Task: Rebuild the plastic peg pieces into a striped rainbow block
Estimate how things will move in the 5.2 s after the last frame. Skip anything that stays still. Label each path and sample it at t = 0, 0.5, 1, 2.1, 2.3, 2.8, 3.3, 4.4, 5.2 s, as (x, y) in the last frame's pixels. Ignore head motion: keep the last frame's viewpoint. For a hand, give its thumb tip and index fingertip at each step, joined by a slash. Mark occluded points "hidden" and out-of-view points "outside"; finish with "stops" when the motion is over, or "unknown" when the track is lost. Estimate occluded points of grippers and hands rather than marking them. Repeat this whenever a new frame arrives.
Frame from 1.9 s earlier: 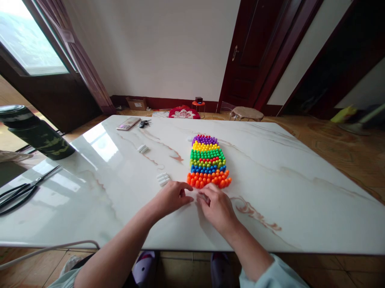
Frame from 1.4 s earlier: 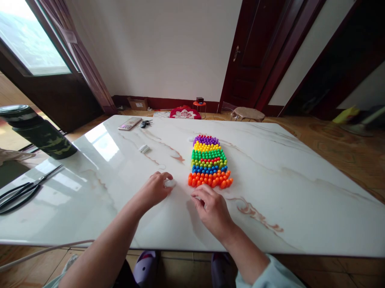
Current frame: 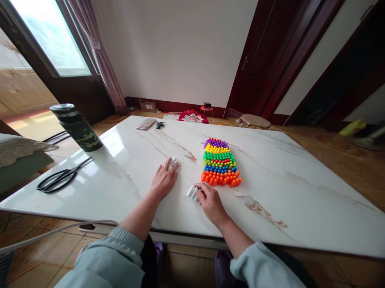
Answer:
white plastic peg piece: (193, 193) (227, 202) (226, 190) (225, 190) (224, 188) (227, 189) (226, 189) (235, 190) (234, 187)
white plastic peg piece: (173, 163) (177, 184) (191, 182) (194, 187) (194, 187) (200, 193) (201, 195) (223, 185) (223, 185)
left hand: (177, 172)/(179, 165) (177, 183)/(181, 181) (184, 184)/(188, 177) (188, 187)/(193, 181) (188, 187)/(193, 181) (196, 191)/(198, 188) (195, 192)/(197, 191) (196, 191)/(198, 193) (191, 173)/(197, 167)
right hand: (198, 190)/(193, 187) (232, 197)/(225, 190) (227, 194)/(229, 202) (223, 192)/(222, 194) (222, 192)/(220, 189) (214, 195)/(215, 187) (201, 201)/(201, 187) (241, 204)/(232, 196) (215, 211)/(213, 213)

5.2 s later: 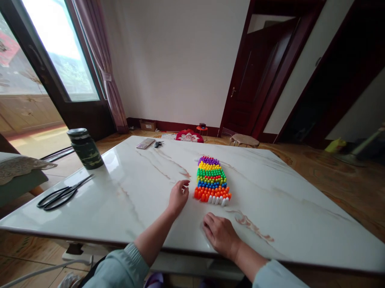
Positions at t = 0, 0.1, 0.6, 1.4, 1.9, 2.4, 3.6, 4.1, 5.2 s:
white plastic peg piece: hidden hidden (196, 161) (191, 168) (187, 174) hidden (207, 212) (210, 209) (207, 202)
left hand: (185, 190)/(190, 184) (187, 181)/(192, 172) (195, 163)/(197, 161) (192, 169)/(198, 161) (186, 176)/(188, 172) (176, 206)/(177, 201) (201, 211)/(205, 209) (206, 210)/(209, 209) (194, 209)/(190, 195)
right hand: (206, 227)/(204, 229) (206, 227)/(204, 229) (206, 228)/(206, 228) (206, 225)/(206, 227) (206, 225)/(206, 226) (205, 225)/(206, 226) (209, 217)/(209, 218) (213, 215)/(211, 208) (213, 215)/(214, 223)

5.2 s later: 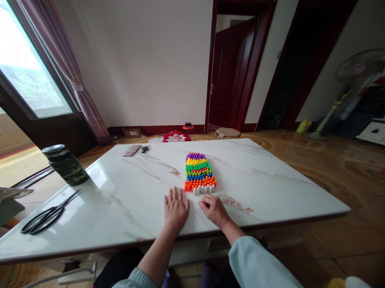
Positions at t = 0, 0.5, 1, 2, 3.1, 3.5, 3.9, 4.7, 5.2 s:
right hand: (202, 202)/(204, 208) (219, 191)/(217, 183) (216, 191)/(216, 181) (220, 191)/(219, 177) (216, 200)/(220, 190) stops

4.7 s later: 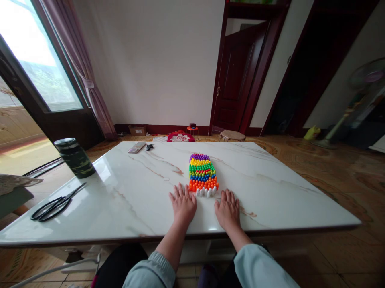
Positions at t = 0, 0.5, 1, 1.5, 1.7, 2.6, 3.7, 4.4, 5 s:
bunch of rainbow plastic peg pieces: (203, 173) (203, 173) (203, 173) (203, 173) (203, 173) (203, 173) (201, 171) (179, 169) (171, 174)

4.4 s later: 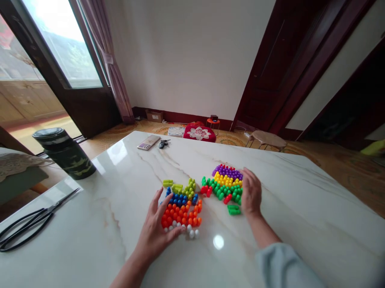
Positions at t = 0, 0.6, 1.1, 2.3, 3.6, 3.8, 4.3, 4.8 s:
bunch of rainbow plastic peg pieces: (202, 197) (188, 199) (186, 200) (179, 204) (181, 208) (191, 212) (221, 217) (215, 206)
left hand: (182, 226)/(173, 196) (178, 223)/(173, 198) (173, 217)/(170, 197) (132, 199)/(133, 189) unknown
right hand: (243, 179)/(237, 171) (202, 171)/(199, 169) (211, 203)/(217, 188) (218, 198)/(217, 187) (187, 193)/(193, 180) (196, 192)/(202, 180) (248, 208)/(247, 196) (222, 253)/(221, 225)

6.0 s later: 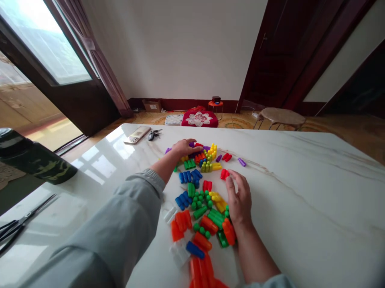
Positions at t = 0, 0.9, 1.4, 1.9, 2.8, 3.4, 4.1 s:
bunch of rainbow plastic peg pieces: (202, 200) (202, 205) (194, 234) (194, 234) (193, 228) (204, 193) (204, 195)
left hand: (201, 150)/(195, 142) (179, 186)/(175, 169) outside/(149, 233) outside/(145, 251) outside/(174, 245) (188, 225)/(174, 187) (172, 190)/(176, 181)

